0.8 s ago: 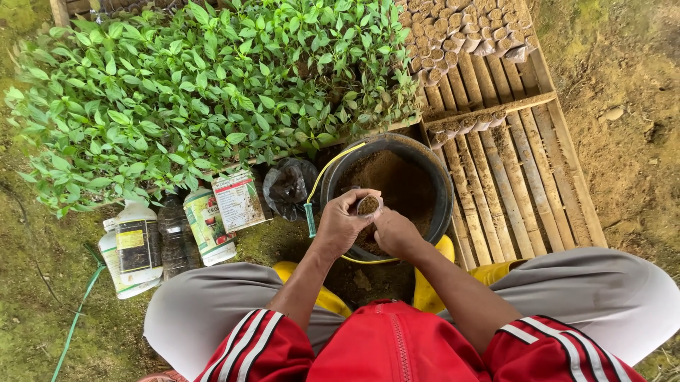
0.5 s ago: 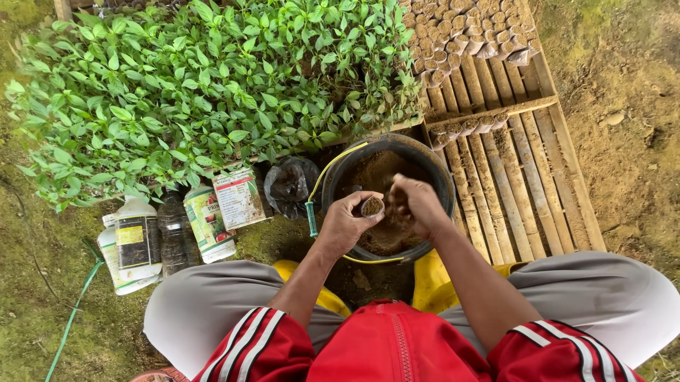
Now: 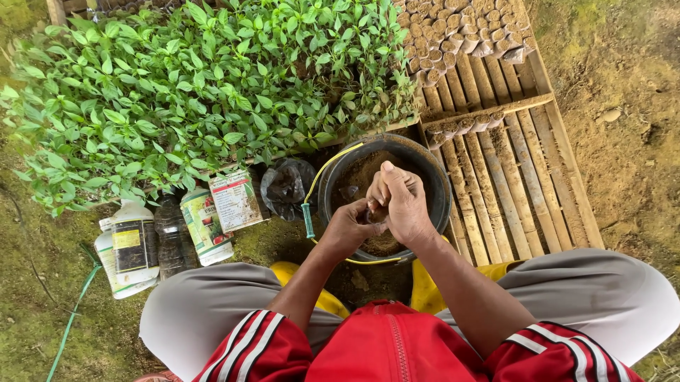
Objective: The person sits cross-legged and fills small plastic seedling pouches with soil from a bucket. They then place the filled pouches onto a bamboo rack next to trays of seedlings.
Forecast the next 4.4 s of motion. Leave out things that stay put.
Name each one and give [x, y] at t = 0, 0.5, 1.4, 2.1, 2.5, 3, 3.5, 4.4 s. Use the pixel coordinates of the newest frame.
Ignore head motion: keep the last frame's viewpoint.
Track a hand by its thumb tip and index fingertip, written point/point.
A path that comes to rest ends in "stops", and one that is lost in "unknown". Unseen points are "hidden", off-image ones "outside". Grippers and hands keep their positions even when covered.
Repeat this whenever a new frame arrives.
small soil-filled plastic seedling pouch: [375, 214] [376, 212] [372, 205] [439, 146] [435, 142] stops
left hand: [387, 226]/[380, 204] [385, 222]/[384, 205] [378, 220]/[371, 179] [370, 221]/[360, 186] [372, 219]/[364, 187] [371, 221]/[361, 192] [368, 222]/[360, 197] [366, 222]/[358, 200]
right hand: [388, 161]/[388, 199] [391, 191]/[376, 203] [393, 210]/[386, 192] [452, 152]/[443, 147] [441, 153]/[445, 130] [436, 150]/[452, 125] [455, 155]/[451, 151] [456, 137]/[451, 144]

